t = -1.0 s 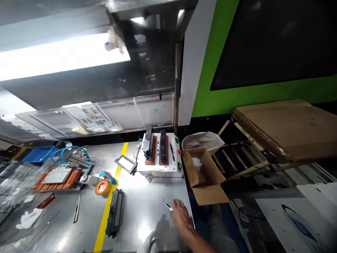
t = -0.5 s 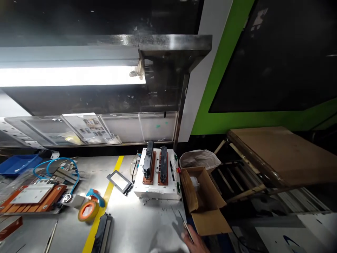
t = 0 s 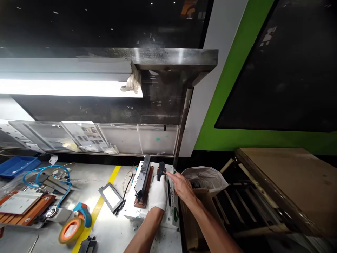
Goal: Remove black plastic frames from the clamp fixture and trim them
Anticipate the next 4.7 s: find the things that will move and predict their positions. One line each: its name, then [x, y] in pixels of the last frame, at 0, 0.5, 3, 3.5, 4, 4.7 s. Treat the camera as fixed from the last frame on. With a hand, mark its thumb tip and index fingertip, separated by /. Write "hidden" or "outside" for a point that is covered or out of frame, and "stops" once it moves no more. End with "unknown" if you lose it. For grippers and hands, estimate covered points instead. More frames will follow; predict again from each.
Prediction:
black plastic frame: [142, 177] [142, 177] [144, 178] hidden hidden outside
black pen: [169, 193] [169, 193] [169, 193] [179, 222] outside outside
left hand: [165, 181]/[164, 175] [162, 182]/[162, 174] [151, 173]/[139, 160] unknown

